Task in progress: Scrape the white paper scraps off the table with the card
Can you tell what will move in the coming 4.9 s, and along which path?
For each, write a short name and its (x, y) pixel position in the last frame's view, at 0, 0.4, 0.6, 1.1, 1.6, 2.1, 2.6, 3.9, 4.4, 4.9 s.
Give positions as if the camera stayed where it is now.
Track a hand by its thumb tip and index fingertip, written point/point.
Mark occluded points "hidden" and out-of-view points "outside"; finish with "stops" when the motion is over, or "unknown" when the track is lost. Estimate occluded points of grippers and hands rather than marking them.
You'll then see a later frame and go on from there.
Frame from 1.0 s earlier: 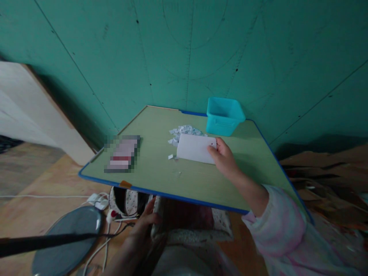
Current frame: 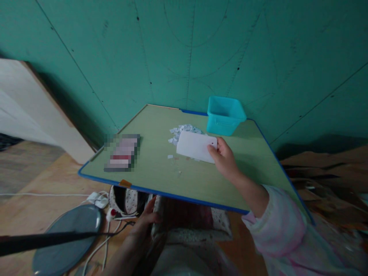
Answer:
white plastic card: (197, 146) (199, 149) (196, 150) (194, 159) (193, 152) (194, 154) (191, 156) (196, 163) (196, 159) (193, 164)
right hand: (208, 146)/(207, 141) (210, 146)/(209, 141) (208, 147)/(207, 143) (206, 152)/(204, 148) (205, 149)/(205, 144) (206, 150)/(205, 145) (203, 151)/(202, 146) (206, 153)/(205, 150) (206, 152)/(205, 148) (203, 155)/(203, 153)

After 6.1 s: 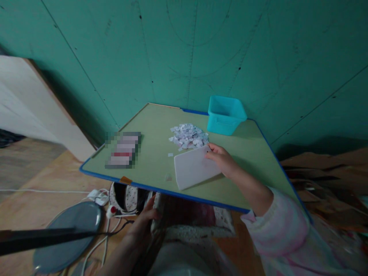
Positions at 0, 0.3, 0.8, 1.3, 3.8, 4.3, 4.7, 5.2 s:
white plastic card: (196, 167) (200, 166) (199, 168) (198, 167) (196, 162) (190, 164) (191, 161) (191, 164)
patterned fabric basket with pink interior: (191, 214) (191, 214) (193, 220) hidden (196, 219) (184, 218) (182, 219) (179, 221)
right hand: (205, 155)/(204, 153) (209, 154)/(207, 152) (208, 156)/(206, 154) (207, 156)/(205, 154) (208, 162)/(207, 159) (202, 164)/(201, 161) (202, 161)/(202, 158) (202, 160)/(201, 156)

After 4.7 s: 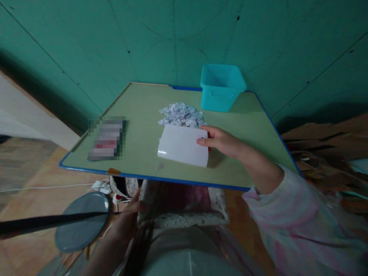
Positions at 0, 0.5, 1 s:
patterned fabric basket with pink interior: (180, 203) (177, 206) (172, 205)

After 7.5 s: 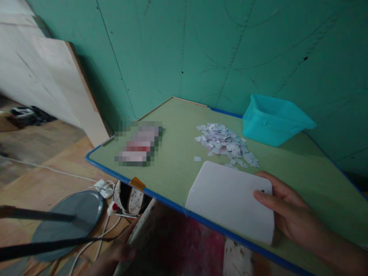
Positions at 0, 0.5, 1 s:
patterned fabric basket with pink interior: (184, 245) (183, 238) (185, 243)
left hand: (134, 246)/(143, 220) (133, 242)/(137, 236) (135, 244)/(138, 232)

